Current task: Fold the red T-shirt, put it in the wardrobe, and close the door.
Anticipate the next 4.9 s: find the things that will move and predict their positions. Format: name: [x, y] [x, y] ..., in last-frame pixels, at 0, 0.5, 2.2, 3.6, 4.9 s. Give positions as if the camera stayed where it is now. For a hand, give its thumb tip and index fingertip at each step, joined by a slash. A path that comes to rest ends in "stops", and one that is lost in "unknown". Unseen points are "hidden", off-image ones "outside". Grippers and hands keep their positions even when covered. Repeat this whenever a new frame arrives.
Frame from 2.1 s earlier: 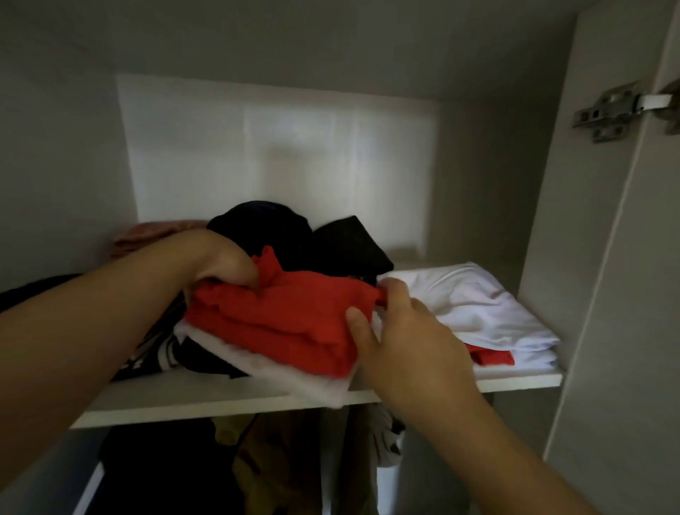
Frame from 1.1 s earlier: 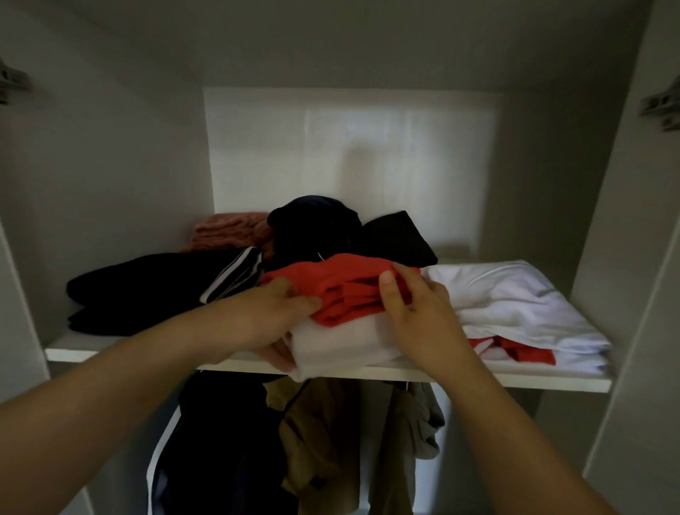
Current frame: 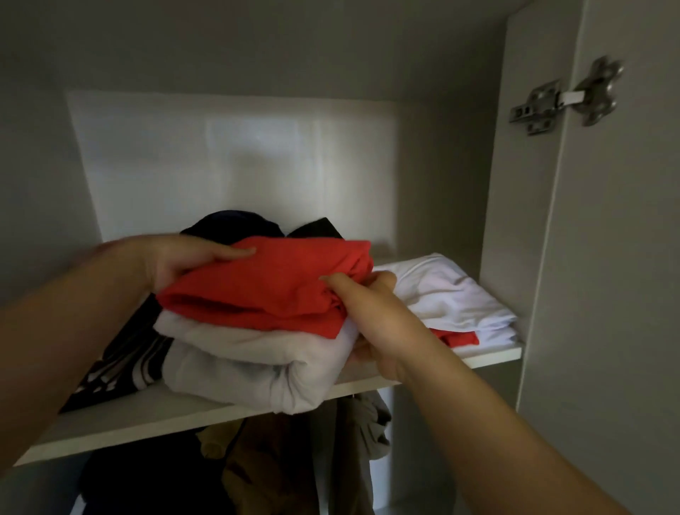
red T-shirt: [271, 284] [303, 300] [409, 265] [355, 241] [355, 241]
folded white garment with dark trim: [260, 363] [288, 370] [400, 319] [343, 267] [343, 267]
stack of black caps: [232, 226] [232, 226] [232, 226] [214, 255] [84, 143]
left hand: [259, 262]/[252, 286] [284, 279]/[278, 307] [374, 266]/[364, 286] [221, 216]/[207, 189] [133, 107]/[138, 131]
right hand: [319, 275]/[354, 280] [347, 279]/[380, 287] [450, 254]/[462, 266] [264, 254]/[267, 269] [145, 128]/[118, 130]

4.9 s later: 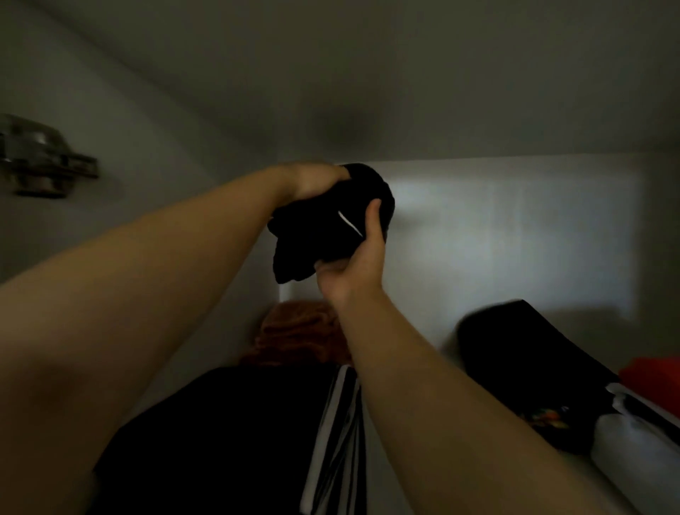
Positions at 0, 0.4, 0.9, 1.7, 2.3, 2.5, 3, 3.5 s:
red T-shirt: [653, 382] [653, 382] [653, 382] [653, 382] [653, 382] [653, 382] [653, 382] outside
folded white garment with dark trim: [643, 409] [643, 409] [643, 409] [643, 409] [643, 409] [643, 409] [643, 409] outside
folded white garment with red trim: [643, 462] [643, 462] [643, 462] [643, 462] [643, 462] [643, 462] [643, 462] outside
stack of black caps: [329, 221] [301, 294] [297, 298] stops
folded black garment: [533, 372] [533, 372] [533, 372] [453, 377] [446, 354] [447, 353] [439, 350] [439, 350]
left hand: [352, 178]/[350, 201] [309, 285]/[299, 278] [353, 243]/[333, 232] [448, 349]/[425, 341] [410, 382]/[431, 333] [414, 386]/[428, 329] [640, 348]/[654, 394] [598, 370]/[623, 403]
right hand: [369, 199]/[337, 202] [314, 289]/[292, 298] [393, 297]/[400, 315] [461, 336]/[471, 342] [464, 358]/[483, 346] [470, 368]/[483, 339] outside outside

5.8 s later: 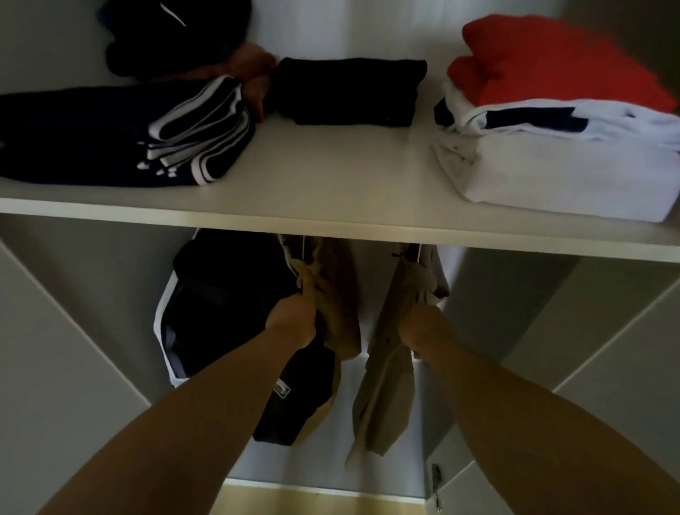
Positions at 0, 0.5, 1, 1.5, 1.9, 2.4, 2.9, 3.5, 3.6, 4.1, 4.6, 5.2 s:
tan and black jacket: [313, 345] [362, 368] [351, 371] [284, 468] [284, 468] [284, 468] [284, 468] [284, 468] [284, 468] [284, 468] [284, 468] hidden
grey-olive sweatshirt: [395, 356] [428, 348] [452, 373] [434, 388] [434, 388] [434, 388] [434, 388] [434, 388] [434, 388] [434, 388] [434, 388] hidden
white wardrobe door: [53, 372] [53, 372] [53, 372] [53, 372] [53, 372] outside outside outside outside outside hidden hidden
white wardrobe door: [627, 393] [627, 393] [627, 393] [627, 393] [627, 393] [627, 393] [627, 393] [627, 393] [627, 393] [627, 393] outside [586, 269]
left hand: [304, 317]/[304, 265] [339, 320]/[341, 267] [336, 318]/[316, 287] outside/[18, 475] unknown
right hand: [409, 316]/[410, 319] [451, 323]/[451, 327] [440, 310]/[448, 300] [157, 419]/[179, 425] outside unknown

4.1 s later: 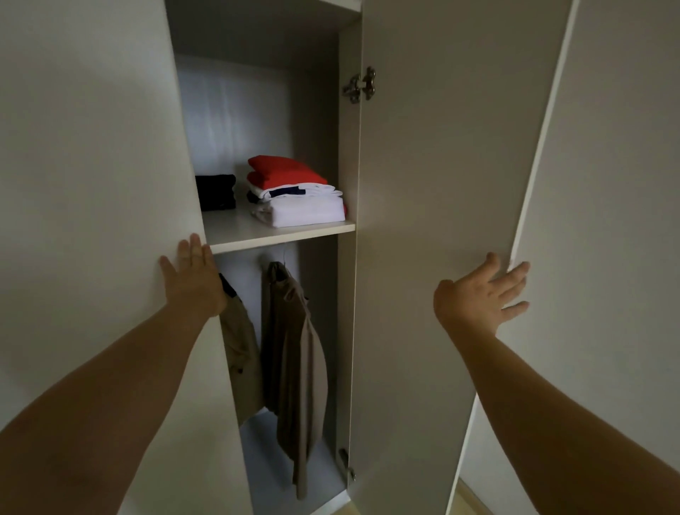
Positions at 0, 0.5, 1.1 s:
white wardrobe door: [96, 250] [58, 263] [58, 263]
white wardrobe door: [441, 244] [430, 249] [323, 243]
left hand: [215, 289]/[200, 245] [212, 297]/[197, 246] [194, 306]/[198, 249]
right hand: [457, 296]/[490, 262] [433, 304]/[454, 290] [258, 303]/[286, 253]

